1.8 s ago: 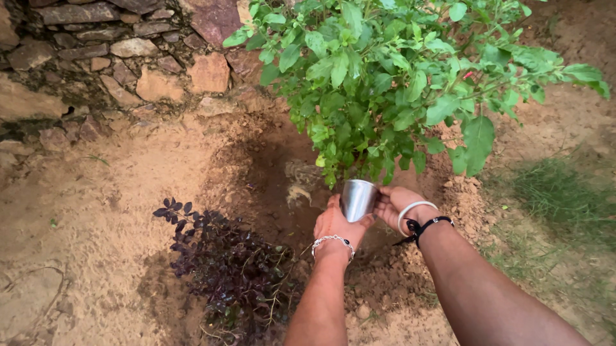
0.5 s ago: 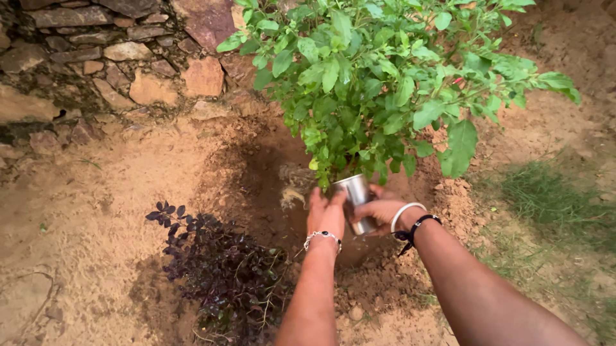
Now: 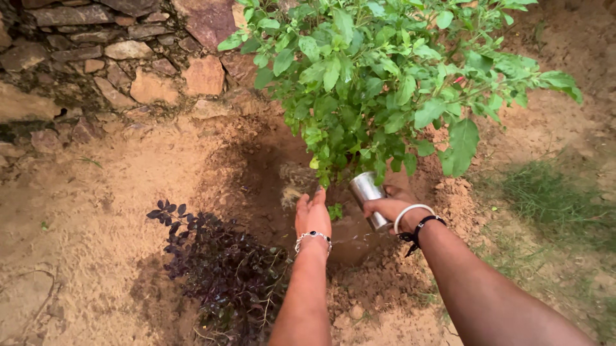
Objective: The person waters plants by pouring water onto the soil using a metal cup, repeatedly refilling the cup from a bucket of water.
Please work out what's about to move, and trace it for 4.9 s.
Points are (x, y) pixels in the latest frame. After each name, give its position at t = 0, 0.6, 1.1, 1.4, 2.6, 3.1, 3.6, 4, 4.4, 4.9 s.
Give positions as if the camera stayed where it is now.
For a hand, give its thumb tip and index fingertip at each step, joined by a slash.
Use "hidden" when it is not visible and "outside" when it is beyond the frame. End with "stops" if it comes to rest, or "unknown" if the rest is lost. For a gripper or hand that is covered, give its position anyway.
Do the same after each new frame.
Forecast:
left hand: (321, 189)/(306, 195) (322, 187)/(311, 196) (319, 185)/(312, 196) (319, 185)/(312, 195) (320, 184)/(321, 196) (320, 185)/(322, 200) (321, 183)/(323, 197) (321, 183)/(324, 198) (321, 182)/(326, 200) (322, 182)/(328, 202)
right hand: (366, 213)/(382, 191) (365, 211)/(374, 203) (363, 206)/(385, 188) (370, 213)/(382, 189) (370, 220)/(378, 221) (371, 219)/(381, 224) (367, 217)/(377, 221) stops

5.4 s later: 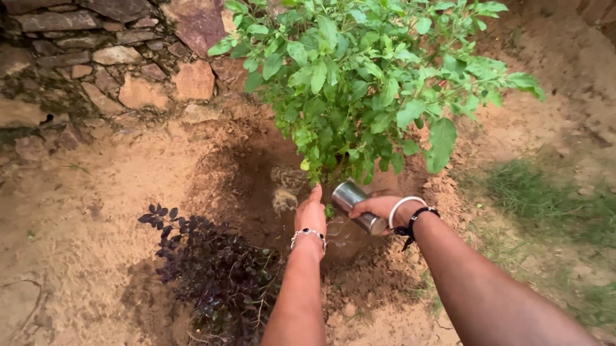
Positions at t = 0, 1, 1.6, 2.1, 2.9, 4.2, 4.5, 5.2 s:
stainless steel cup: (359, 208) (340, 208) (319, 204) (337, 210) (337, 197) (420, 208) (430, 211) (480, 234)
left hand: (317, 185)/(322, 200) (333, 189)/(328, 206) (328, 197)/(296, 203) (350, 205)/(321, 204) (338, 182)/(317, 209) (446, 186)/(394, 176) (457, 190)/(412, 181) (505, 204)/(455, 189)
right hand: (352, 213)/(359, 213) (336, 222)/(346, 206) (335, 237)/(343, 202) (346, 233)/(352, 212) (338, 210)/(349, 196) (413, 222)/(433, 179) (425, 228)/(440, 181) (467, 246)/(483, 199)

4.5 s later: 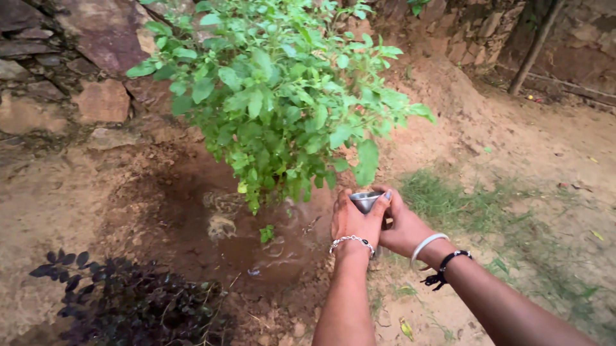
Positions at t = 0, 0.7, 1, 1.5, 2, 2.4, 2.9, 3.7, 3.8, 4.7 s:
stainless steel cup: (369, 217) (409, 233) (415, 236) (429, 237) (450, 245) (480, 253) (530, 259) outside outside outside
left hand: (389, 197)/(351, 192) (425, 205)/(385, 195) (432, 212)/(390, 200) (446, 212)/(404, 205) (463, 222)/(415, 214) (499, 237)/(446, 223) (564, 262)/(503, 238) outside/(599, 243) outside/(613, 245) outside
right hand: (366, 233)/(373, 190) (401, 244)/(407, 202) (408, 250)/(416, 207) (428, 251)/(430, 200) (448, 261)/(457, 206) (475, 269)/(480, 213) (528, 272)/(529, 236) outside outside outside

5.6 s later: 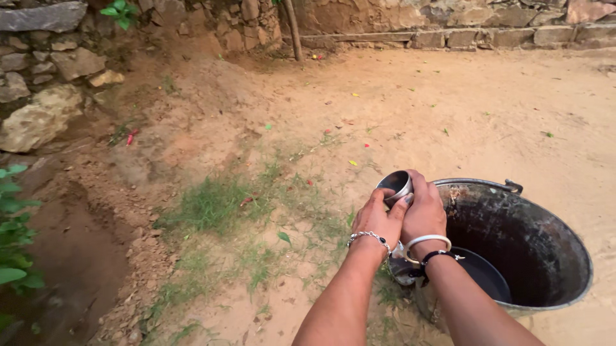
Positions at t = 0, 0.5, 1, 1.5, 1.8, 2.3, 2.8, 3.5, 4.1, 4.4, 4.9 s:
stainless steel cup: (397, 193) (441, 206) (460, 223) (453, 233) (441, 239) hidden hidden (450, 265) (456, 293) (443, 253) (454, 257)
left hand: (405, 201)/(389, 194) (428, 223)/(404, 198) (427, 258)/(418, 223) (421, 248)/(414, 224) (419, 241)/(417, 228) (416, 261)/(413, 251) (425, 261)/(449, 250) (425, 257)/(447, 242) (428, 254)/(443, 228) (426, 255)/(441, 229) (422, 255)/(438, 232)
right hand: (395, 199)/(409, 172) (430, 217)/(455, 185) (450, 241)/(475, 195) (455, 254)/(444, 210) (458, 251)/(425, 228) (433, 272)/(426, 268) (464, 258)/(471, 254) (447, 245)/(441, 243) (434, 264)/(446, 264) (433, 253)/(439, 246) (427, 231)/(448, 224)

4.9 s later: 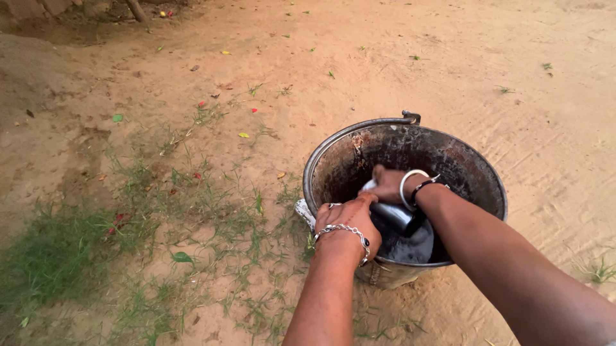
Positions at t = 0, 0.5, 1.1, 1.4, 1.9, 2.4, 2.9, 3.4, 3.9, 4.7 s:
stainless steel cup: (389, 210) (386, 223) (385, 219) (384, 226) (389, 237) (380, 236) (370, 234) (368, 231) (361, 215) (372, 187)
weathered metal bucket: (404, 200) (404, 200) (406, 199) (407, 200) (414, 210) (411, 209) (412, 212) (412, 213) (411, 209) (407, 203)
left hand: (361, 232)/(369, 199) (362, 235)/(371, 200) (365, 236)/(374, 201) (368, 247)/(374, 218) (367, 271)/(381, 248) (366, 272)/(381, 253) (366, 277)/(383, 256) (367, 277)/(382, 257) (364, 272)/(379, 248) (368, 237)/(382, 231)
right hand: (359, 195)/(376, 178) (391, 230)/(385, 216) (391, 233)/(386, 205) (394, 244)/(394, 224) (408, 255)/(408, 246) (396, 257)/(381, 234) (381, 258)/(366, 224) (376, 257)/(362, 226) (358, 234)/(350, 207) (366, 200)/(359, 175)

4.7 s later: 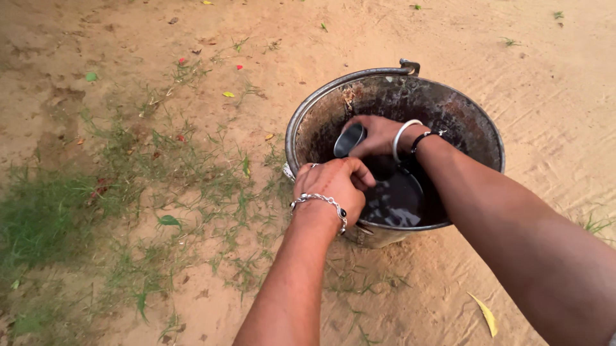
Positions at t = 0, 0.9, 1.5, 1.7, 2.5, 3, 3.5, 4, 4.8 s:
stainless steel cup: (360, 147) (357, 108) (339, 104) (306, 111) (106, 269) outside outside outside outside
weathered metal bucket: (393, 159) (404, 170) (404, 170) (404, 170) (404, 170) hidden hidden hidden hidden
left hand: (353, 195)/(367, 188) (335, 187)/(286, 128) (209, 214)/(154, 184) (156, 251)/(98, 229) outside outside outside outside outside
right hand: (353, 160)/(347, 135) (348, 113)/(356, 76) (317, 101)/(342, 61) (281, 110)/(307, 63) (79, 288)/(85, 224) outside outside outside outside

